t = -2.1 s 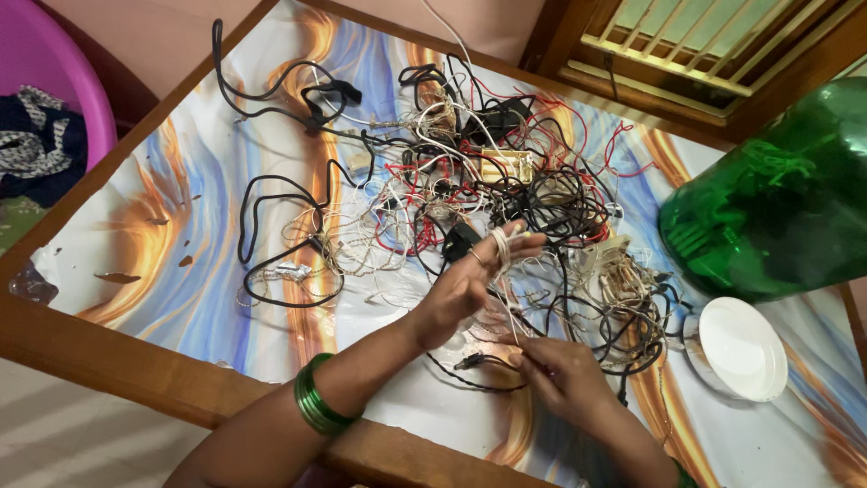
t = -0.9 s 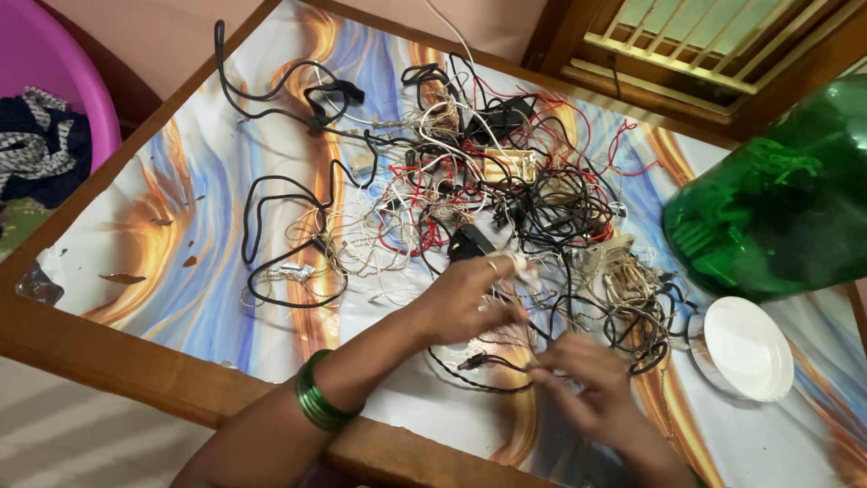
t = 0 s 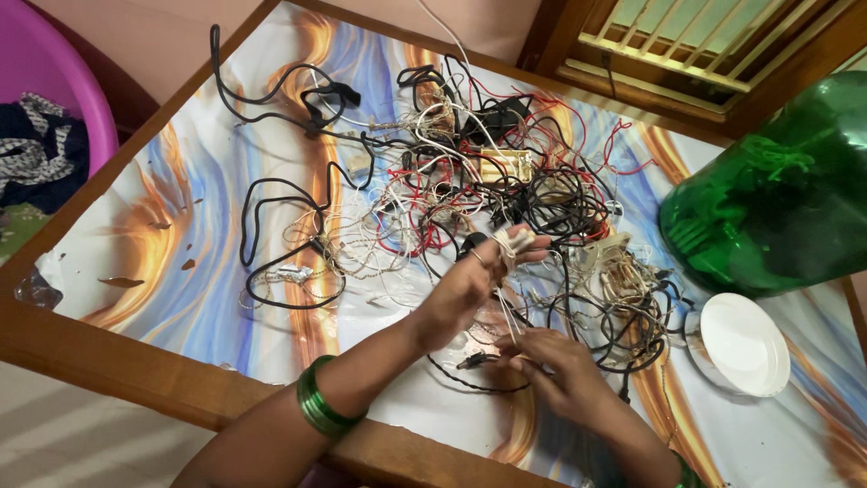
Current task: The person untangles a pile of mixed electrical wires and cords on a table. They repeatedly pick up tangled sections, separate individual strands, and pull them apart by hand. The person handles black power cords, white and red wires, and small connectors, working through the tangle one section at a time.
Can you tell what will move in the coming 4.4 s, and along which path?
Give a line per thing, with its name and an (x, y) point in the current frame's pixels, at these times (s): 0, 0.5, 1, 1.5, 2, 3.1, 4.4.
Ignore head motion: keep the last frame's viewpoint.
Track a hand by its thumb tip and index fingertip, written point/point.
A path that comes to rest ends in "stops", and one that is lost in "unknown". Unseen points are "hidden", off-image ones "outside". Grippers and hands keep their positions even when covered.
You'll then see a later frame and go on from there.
white cord: (509, 248) (510, 315) (528, 297) (522, 337) (526, 335) (538, 318) (553, 360)
left hand: (480, 280)/(530, 222) (522, 315)/(504, 336) (541, 355)/(533, 314) (532, 320)/(527, 351) (532, 316)/(531, 343) (525, 330)/(529, 331) (526, 363)/(534, 352)
right hand: (517, 361)/(506, 347) (611, 311)/(596, 305) (561, 361)/(546, 342) (547, 343)/(534, 320) (537, 334)/(532, 325) (541, 333)/(541, 332) (569, 340)/(565, 333)

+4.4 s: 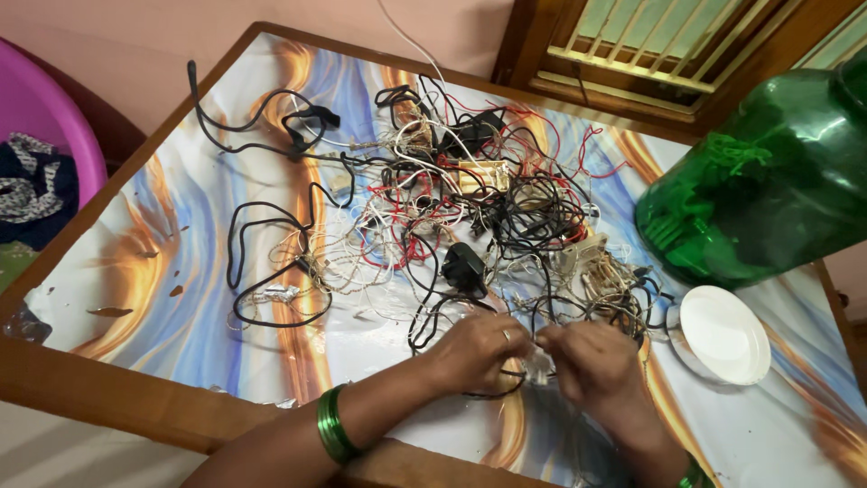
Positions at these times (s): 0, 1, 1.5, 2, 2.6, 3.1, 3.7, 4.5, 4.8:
white cord: (538, 363) (541, 335) (512, 358) (534, 319) (701, 217) hidden hidden hidden hidden
black power adapter: (463, 267) (463, 267) (463, 267) (463, 267) (463, 267) (463, 267) (438, 244) (426, 236) (426, 239)
left hand: (513, 368)/(520, 356) (516, 330)/(518, 327) (517, 355)/(518, 329) (517, 321)/(504, 301) (533, 337)/(536, 316) (516, 328)/(526, 310) (463, 289)/(477, 273) (471, 298)/(502, 269) (486, 288)/(501, 268)
right hand: (551, 342)/(547, 336) (547, 334)/(537, 327) (528, 345)/(531, 336) (531, 342)/(523, 325) (720, 221)/(721, 222) outside (563, 337)/(559, 303) (589, 287)/(610, 244) (588, 228)/(594, 217)

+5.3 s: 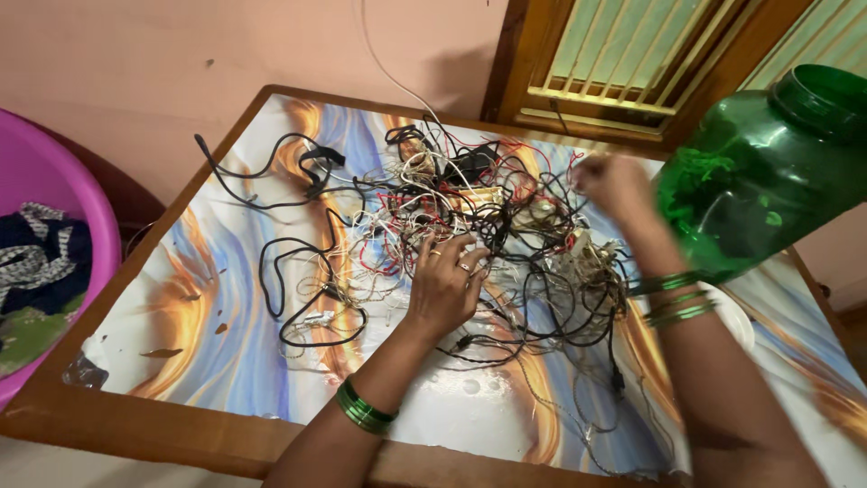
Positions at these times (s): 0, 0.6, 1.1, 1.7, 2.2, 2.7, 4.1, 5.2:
black cable: (558, 206) (542, 270) (559, 300) (549, 257) (565, 302) (547, 321) (512, 306) (481, 275)
left hand: (483, 272)/(484, 253) (528, 316)/(507, 249) (517, 297)/(509, 294) (425, 229)/(424, 228) (509, 289)/(508, 291) (535, 330)/(531, 356) (497, 270)/(518, 288) (463, 252)/(490, 241)
right hand: (574, 174)/(575, 171) (580, 237)/(552, 234) (631, 290)/(616, 287) (742, 264)/(727, 268) (613, 297)/(619, 290) (581, 317)/(571, 303) (525, 338)/(521, 328) (532, 346)/(517, 331)

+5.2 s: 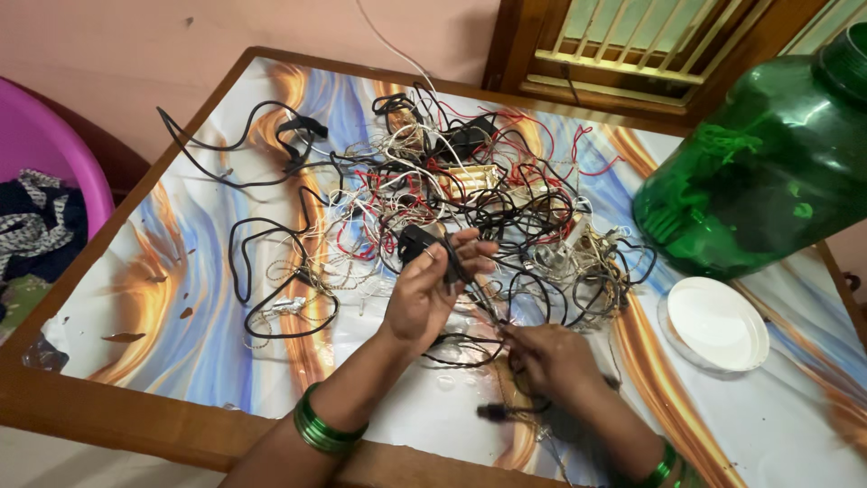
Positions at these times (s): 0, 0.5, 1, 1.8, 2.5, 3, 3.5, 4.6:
black cable: (463, 271) (498, 303) (446, 261) (447, 256) (480, 284) (498, 314) (511, 312) (499, 311)
left hand: (439, 248)/(472, 235) (513, 338)/(483, 313) (459, 281)/(441, 289) (464, 273)/(444, 281) (486, 310)/(462, 304) (511, 331)/(472, 334) (504, 334)/(496, 355) (494, 310)/(487, 353)
right hand: (521, 348)/(505, 331) (556, 335)/(540, 322) (643, 365)/(665, 355) (582, 350)/(610, 320) (647, 246)/(644, 244) (604, 271)/(612, 251) (536, 320)/(520, 303) (516, 330)/(507, 313)

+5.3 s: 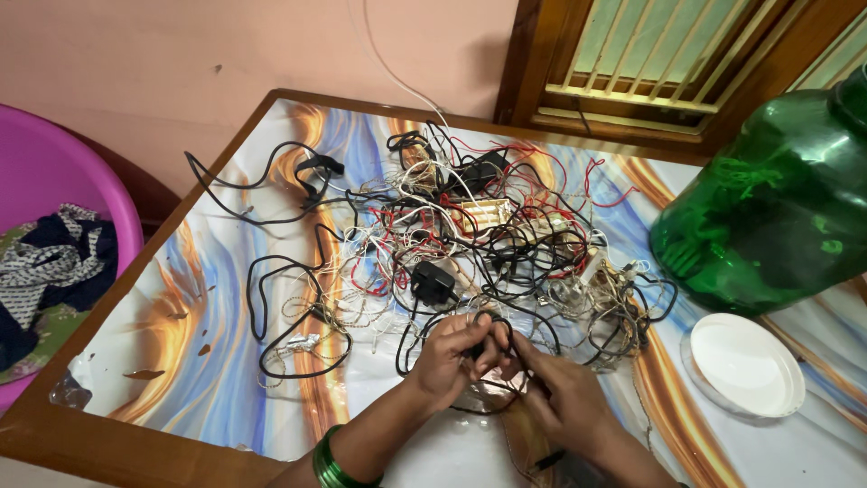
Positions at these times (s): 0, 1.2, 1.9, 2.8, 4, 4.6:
black cable: (499, 333) (493, 322) (524, 342) (523, 351) (521, 347) (537, 368)
left hand: (482, 313)/(498, 343) (483, 307)/(479, 311) (514, 335)/(503, 344) (518, 346)/(511, 347) (516, 342)/(500, 341) (526, 368)/(513, 370)
right hand: (533, 386)/(518, 332) (529, 362)/(519, 350) (523, 361)/(527, 349) (542, 354)/(528, 317) (537, 354)/(540, 338) (538, 392)/(521, 341)

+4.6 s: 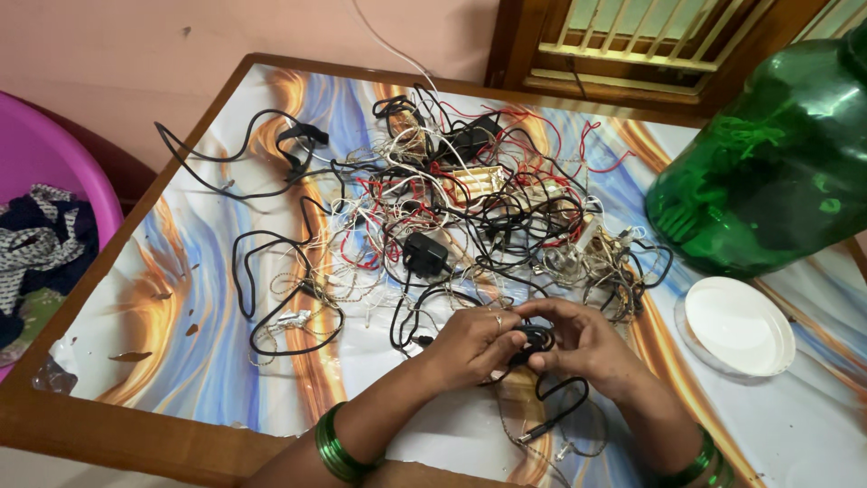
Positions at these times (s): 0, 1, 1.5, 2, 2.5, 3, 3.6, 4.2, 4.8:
black cable: (532, 339) (506, 320) (510, 338) (509, 330) (506, 334) (514, 338) (521, 331) (520, 319) (521, 330)
left hand: (522, 339)/(509, 342) (488, 289)/(495, 319) (515, 313)/(502, 335) (518, 313)/(501, 328) (518, 317)/(503, 329) (521, 324)/(511, 321) (520, 320)/(505, 317) (510, 300)/(491, 297) (519, 350)/(526, 312)
right hand: (534, 363)/(516, 313) (516, 366)/(505, 342) (563, 322)/(551, 310) (538, 331)/(541, 320) (534, 335)/(536, 321) (519, 346)/(529, 325) (547, 325)/(544, 305) (543, 318)/(535, 305) (541, 327)/(533, 317)

